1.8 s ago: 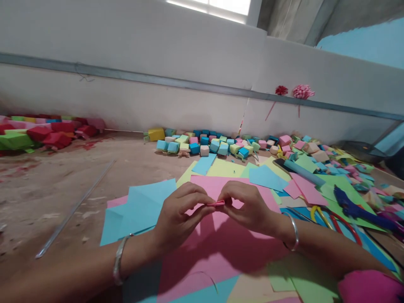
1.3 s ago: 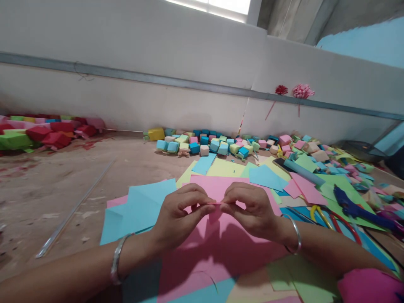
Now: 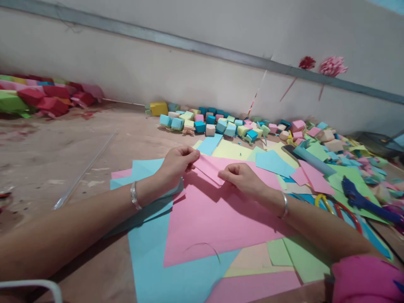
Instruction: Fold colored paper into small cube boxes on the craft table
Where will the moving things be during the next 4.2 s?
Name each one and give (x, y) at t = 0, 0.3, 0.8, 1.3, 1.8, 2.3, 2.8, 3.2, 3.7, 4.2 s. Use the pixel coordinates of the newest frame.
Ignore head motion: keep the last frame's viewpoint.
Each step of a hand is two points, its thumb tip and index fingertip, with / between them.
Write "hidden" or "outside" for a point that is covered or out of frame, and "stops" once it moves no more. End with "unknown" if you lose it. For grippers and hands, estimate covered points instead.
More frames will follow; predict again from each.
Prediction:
small folded pink paper: (209, 170) (217, 170) (218, 174) (217, 181) (218, 185) (220, 185) (215, 185) (220, 182) (213, 181) (212, 190)
left hand: (203, 154)/(197, 160) (206, 172)/(204, 171) (208, 180)/(206, 175) (209, 186)/(209, 192) (199, 195)/(206, 197) (196, 199)/(207, 194) (199, 195)/(208, 190) (203, 193)/(204, 197) (209, 184)/(215, 174) (204, 180)/(210, 183)
right hand: (219, 174)/(229, 184) (230, 172)/(233, 176) (231, 175)/(223, 165) (227, 177)/(226, 180) (232, 196)/(234, 202) (235, 201)/(239, 208) (223, 190)/(226, 194) (241, 181)/(239, 186) (221, 181)/(222, 185) (225, 184)/(215, 184)

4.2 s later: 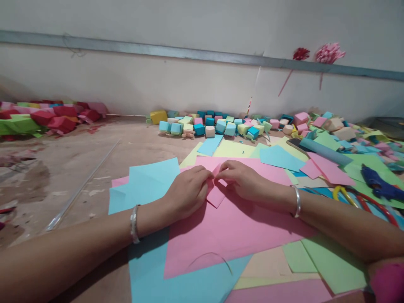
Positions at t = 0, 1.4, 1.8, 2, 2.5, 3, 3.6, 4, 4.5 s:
left hand: (205, 180)/(213, 183) (216, 210)/(209, 206) (210, 207)/(211, 209) (211, 204)/(212, 207) (209, 192)/(211, 202) (205, 183)/(207, 188) (205, 182)/(209, 185) (205, 179)/(209, 175) (205, 181)/(213, 170)
right hand: (229, 183)/(217, 184) (239, 203)/(241, 210) (238, 203)/(238, 210) (233, 198)/(227, 203) (231, 190)/(231, 197) (229, 180)/(231, 185) (229, 183)/(225, 183) (227, 181)/(227, 181) (226, 182)/(221, 168)

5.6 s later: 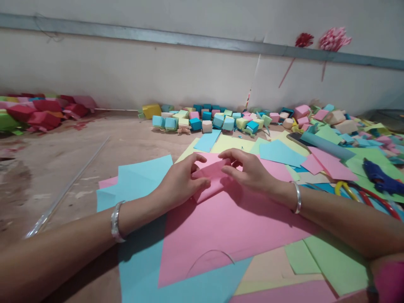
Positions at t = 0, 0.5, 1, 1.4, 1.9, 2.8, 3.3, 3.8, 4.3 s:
small folded pink paper: (211, 179) (213, 176) (214, 181) (214, 188) (213, 181) (196, 172) (211, 193) (212, 198) (218, 178)
left hand: (209, 181)/(207, 165) (208, 181)/(208, 161) (202, 181)/(205, 182) (201, 184)/(204, 189) (198, 181)/(211, 169) (213, 178)/(214, 175) (208, 212)/(221, 195) (207, 225)/(221, 205) (224, 200)/(224, 196)
right hand: (226, 168)/(219, 162) (229, 173)/(220, 162) (228, 176)/(221, 177) (226, 179)/(228, 186) (234, 176)/(233, 183) (221, 192)/(207, 183) (230, 187)/(213, 194) (226, 193)/(220, 198) (231, 155)/(238, 166)

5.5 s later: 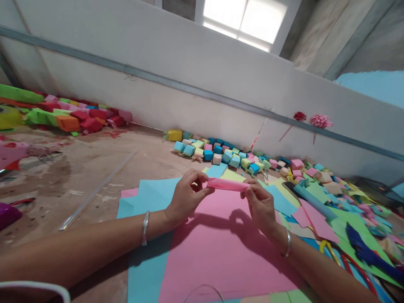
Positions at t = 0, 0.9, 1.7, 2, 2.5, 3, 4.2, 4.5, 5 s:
small folded pink paper: (227, 185) (225, 188) (227, 187) (228, 188) (230, 188) (230, 191) (235, 207) (236, 213) (234, 215)
left hand: (213, 187)/(207, 186) (217, 190)/(210, 194) (217, 189)/(214, 190) (217, 189)/(211, 195) (218, 191)/(212, 195) (219, 189)/(216, 193) (220, 209)/(227, 207) (221, 211)/(232, 209) (226, 217)/(231, 214)
right hand: (247, 189)/(244, 196) (242, 186)/(240, 195) (245, 188)/(244, 195) (246, 187)/(245, 194) (249, 189)/(246, 193) (249, 191)/(250, 199) (235, 214)/(233, 203) (237, 212)/(230, 206) (237, 222)/(231, 219)

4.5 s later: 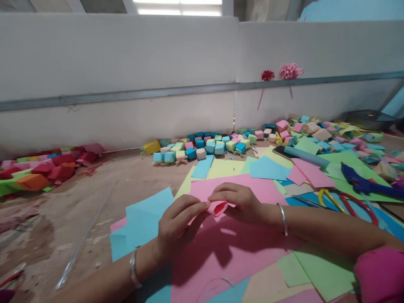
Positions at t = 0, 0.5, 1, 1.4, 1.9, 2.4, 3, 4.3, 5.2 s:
small folded pink paper: (218, 208) (216, 211) (215, 214) (214, 214) (214, 221) (220, 233) (218, 228) (200, 191) (207, 190)
left hand: (205, 211)/(211, 206) (209, 216)/(211, 212) (206, 216)/(210, 217) (207, 217)/(210, 217) (208, 219)/(211, 220) (211, 215)/(211, 221) (209, 202)/(205, 210) (193, 182)/(189, 192) (196, 186)/(192, 196)
right hand: (218, 207)/(210, 203) (219, 218)/(214, 215) (218, 225)/(210, 216) (220, 220)/(212, 218) (218, 221)/(215, 222) (218, 215)/(224, 224) (212, 213)/(228, 223) (212, 197)/(215, 204) (226, 188)/(222, 190)

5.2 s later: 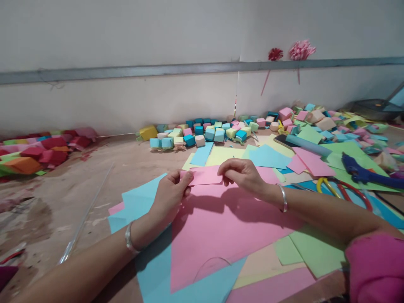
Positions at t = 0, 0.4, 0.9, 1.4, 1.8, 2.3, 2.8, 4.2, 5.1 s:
small folded pink paper: (206, 176) (206, 181) (211, 189) (210, 181) (207, 174) (206, 191) (208, 195) (209, 190) (216, 181)
left hand: (195, 172)/(190, 182) (193, 174)/(191, 179) (207, 190)/(205, 194) (204, 185)/(200, 192) (199, 180)/(198, 182) (208, 197)/(211, 196) (208, 204)/(213, 208) (217, 208)/(216, 211) (210, 200)/(212, 188)
right hand: (225, 174)/(221, 177) (221, 180)/(215, 178) (219, 181)/(218, 186) (220, 173)/(219, 177) (216, 176)/(220, 169) (217, 190)/(216, 193) (220, 193)/(216, 200) (218, 188)/(223, 194) (221, 174)/(217, 172)

